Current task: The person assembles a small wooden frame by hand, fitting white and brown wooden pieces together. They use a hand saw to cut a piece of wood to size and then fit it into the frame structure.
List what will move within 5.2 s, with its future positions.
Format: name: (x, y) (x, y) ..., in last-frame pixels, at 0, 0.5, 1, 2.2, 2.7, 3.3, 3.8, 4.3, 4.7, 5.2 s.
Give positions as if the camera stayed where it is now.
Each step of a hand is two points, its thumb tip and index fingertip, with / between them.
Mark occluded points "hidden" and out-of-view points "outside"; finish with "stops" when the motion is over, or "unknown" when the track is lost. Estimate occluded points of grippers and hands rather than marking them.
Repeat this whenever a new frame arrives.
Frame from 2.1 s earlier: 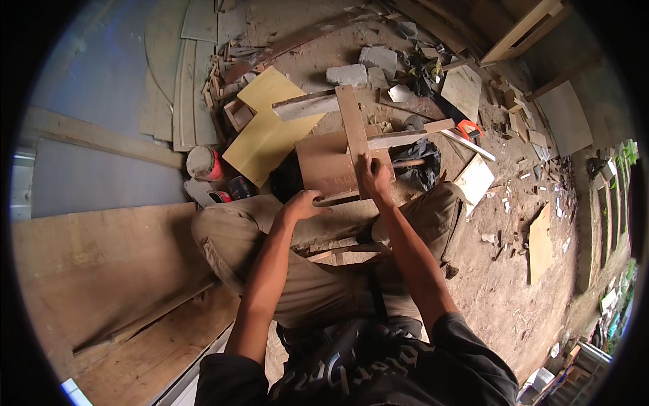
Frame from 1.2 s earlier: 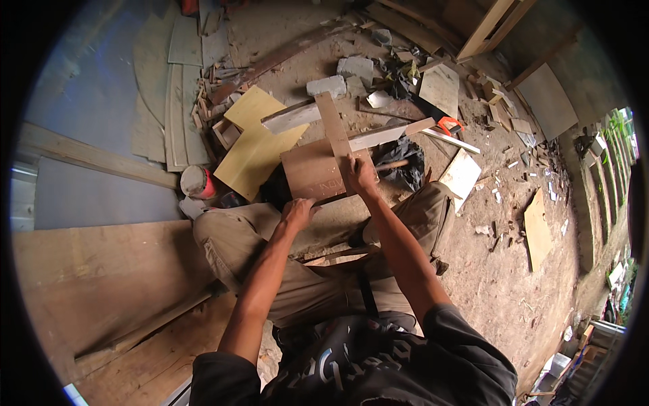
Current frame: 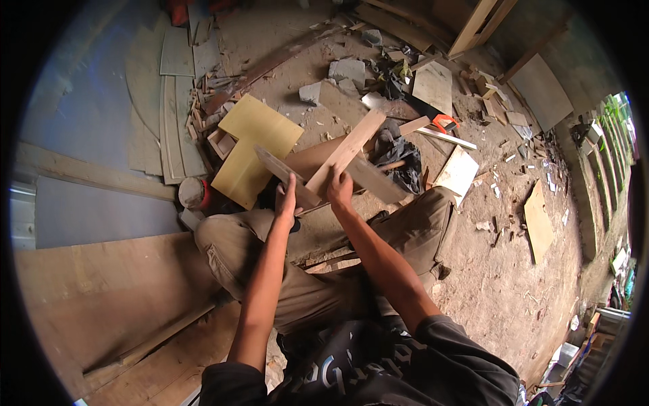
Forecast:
wooden frame of panels joined by a brown rail: (345, 154) (332, 159) (326, 164) (337, 153) (342, 150) (340, 160) (335, 184) (327, 185) (337, 176) (328, 165)
long white-faced wooden strip: (447, 138) (447, 138) (447, 138) (447, 138) (447, 138) (447, 138) (447, 138) (437, 134) (433, 139) (342, 110)
left hand: (294, 175)/(282, 181) (295, 181)/(278, 178) (296, 183)/(270, 178) (325, 178)/(308, 163) (331, 166)/(314, 156) (325, 161)/(314, 170) (313, 182)/(305, 188) (308, 178)/(301, 187) (315, 175)/(307, 183) (299, 155)/(277, 142)
right hand: (335, 164)/(331, 173) (360, 149)/(381, 125) (325, 93)/(346, 70) (354, 211)/(360, 209) (368, 195)/(373, 204) (396, 161)/(391, 168) (394, 124)/(396, 133) (417, 138)/(420, 133) (419, 139)/(421, 131) (310, 145)/(298, 135)

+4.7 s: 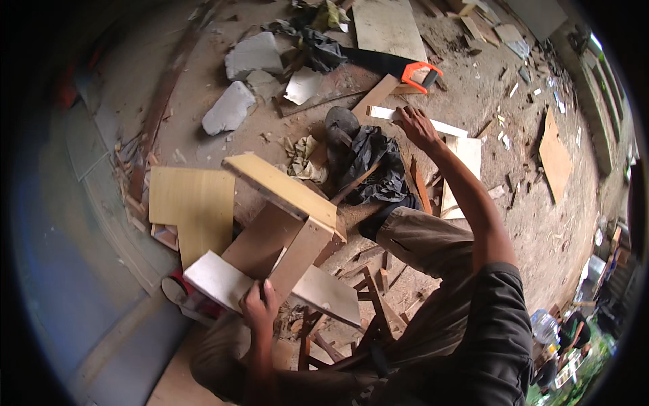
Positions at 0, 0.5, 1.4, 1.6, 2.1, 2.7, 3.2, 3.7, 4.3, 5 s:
wooden frame of panels joined by a brown rail: (296, 259) (274, 288) (277, 276) (278, 273) (277, 268) (279, 269) (278, 279) (280, 273) stops
long white-faced wooden strip: (419, 121) (248, 236) (236, 259) (232, 265) (237, 254) (232, 264) (291, 230) (320, 293) (327, 291) (315, 298)
left hand: (268, 281)/(266, 287) (237, 280)/(205, 284) (225, 286)/(210, 283) (222, 294)/(209, 291) (221, 284)/(209, 276) (263, 287)/(250, 280) (234, 300)/(240, 286) (283, 309)/(247, 286) (290, 316)/(245, 281) (288, 313)/(246, 279)
right hand: (398, 124)/(398, 110) (243, 252)/(222, 245) (262, 261)/(249, 242) (262, 256)/(251, 237) (265, 249)/(258, 231) (249, 236)/(219, 229) (325, 221)/(298, 210) (338, 278)/(321, 275) (342, 274)/(326, 270) (324, 283)/(312, 278)

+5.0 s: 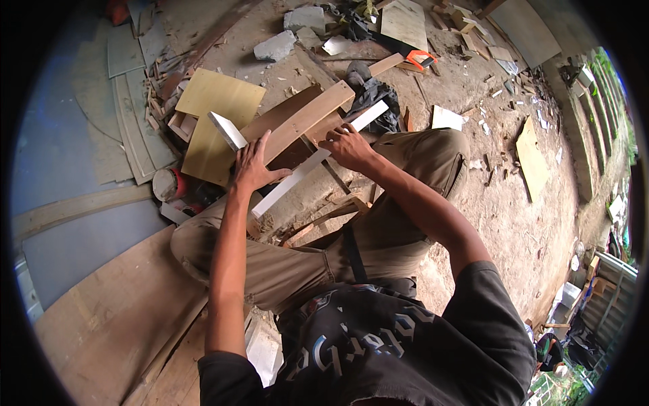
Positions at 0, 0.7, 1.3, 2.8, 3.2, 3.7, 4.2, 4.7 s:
long white-faced wooden strip: (322, 153) (328, 132) (327, 123) (333, 120) (329, 99) (328, 101) (348, 94) (363, 91)
left hand: (290, 175)/(267, 130) (290, 175)/(267, 129) (290, 166)/(268, 131) (285, 159)/(266, 133) (279, 158)/(262, 141) (273, 157)/(259, 142) (278, 155)/(263, 138) (278, 153)/(264, 138)
right hand: (331, 149)/(321, 145) (333, 137)/(324, 120) (347, 121)/(344, 99) (365, 92)/(361, 101) (373, 69)/(370, 76) (360, 77)/(360, 82) (371, 78)/(377, 77) (366, 81)/(371, 82)

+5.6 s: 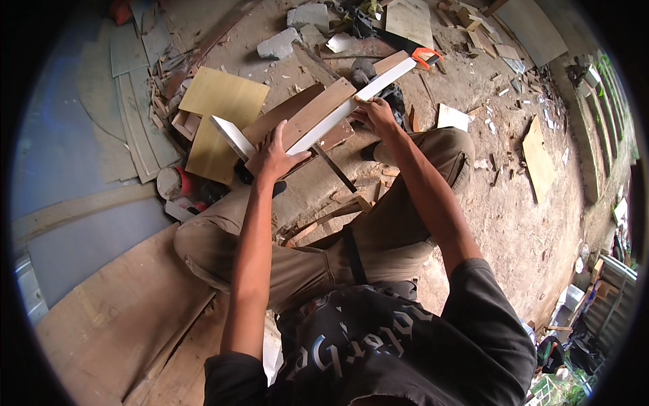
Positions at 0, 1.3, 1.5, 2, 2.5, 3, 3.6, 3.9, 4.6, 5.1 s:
wooden frame of panels joined by a brown rail: (304, 122) (303, 122) (304, 122) (304, 122) (304, 121) (304, 121) (306, 121) (306, 120) (305, 116) (259, 112)
long white-faced wooden strip: (352, 104) (349, 104) (349, 104) (349, 103) (349, 103) (350, 103) (376, 92) (396, 88) (380, 83) (394, 58)
left hand: (309, 154)/(285, 119) (305, 151)/(284, 121) (304, 151)/(283, 121) (303, 151)/(283, 121) (305, 151)/(284, 121) (307, 154)/(284, 120) (310, 155)/(285, 119) (305, 148)/(283, 121) (305, 140)/(281, 125) (255, 141)/(243, 138)
right hand: (357, 96)/(355, 100) (352, 100)/(358, 98) (350, 100)/(357, 99) (349, 101)/(351, 107) (347, 103)/(346, 110) (350, 99)/(349, 108) (385, 85)/(380, 88) (391, 85)/(392, 87) (377, 86)/(378, 85) (387, 57)/(379, 63)

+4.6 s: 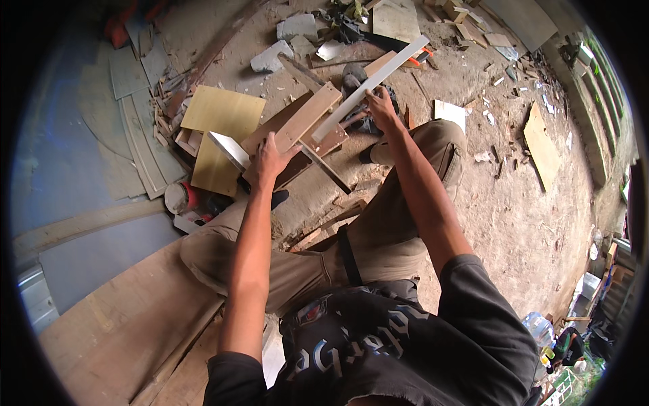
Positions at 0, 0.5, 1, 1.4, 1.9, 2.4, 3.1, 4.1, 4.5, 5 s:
wooden frame of panels joined by a brown rail: (298, 124) (252, 123) (248, 121) (270, 134) (262, 152) (276, 146) (262, 145) (247, 139) (253, 137) (252, 136)
long white-faced wooden strip: (369, 85) (371, 58) (293, 107) (301, 133) (304, 134) (275, 114) (174, 145) (172, 136) (185, 126) (183, 136)
left hand: (300, 147)/(276, 135) (250, 152)/(241, 149) (222, 142)/(230, 131) (245, 154)/(255, 148) (206, 164)/(219, 146) (255, 173)/(264, 172) (264, 168)/(231, 156) (219, 145)/(220, 132) (255, 151)/(247, 135) (254, 154)/(249, 140)
right hand: (366, 88)/(367, 88) (365, 58)/(360, 65) (300, 128)/(311, 117) (319, 158)/(322, 143) (318, 151)/(330, 142) (273, 150)/(277, 131) (230, 169)/(233, 133) (272, 168)/(275, 147) (276, 167)/(280, 149) (277, 167)/(278, 148)

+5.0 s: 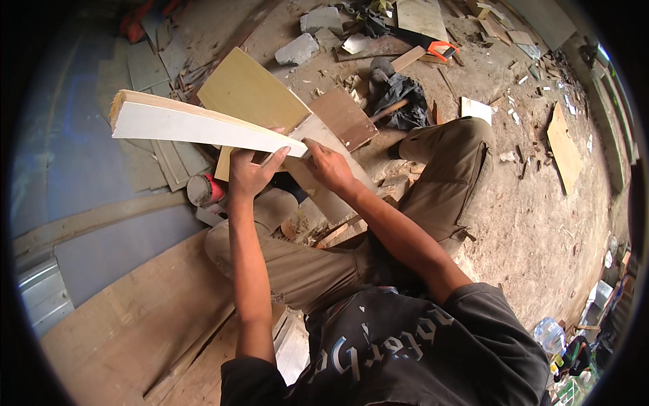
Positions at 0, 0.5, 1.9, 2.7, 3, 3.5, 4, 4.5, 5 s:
wooden frame of panels joined by a brown rail: (284, 130) (288, 132) (278, 148) (279, 151) (266, 171) (298, 147) (326, 140) stops
long white-faced wooden strip: (213, 130) (214, 105) (346, 95) (330, 116) stops
left hand: (286, 148)/(281, 133) (229, 132)/(231, 107) (205, 128)/(227, 122) (222, 145)/(231, 139) (200, 191)/(210, 180) (252, 173)/(241, 166) (280, 162)/(271, 161) (288, 170)/(281, 166) (291, 173)/(281, 169)
right hand: (307, 161)/(308, 142) (304, 157)/(311, 142) (355, 128)/(366, 125) (318, 156)/(325, 152) (298, 176)/(296, 164) (317, 160)/(321, 157) (339, 152)/(342, 149) (346, 122)/(359, 124) (370, 96)/(376, 93)

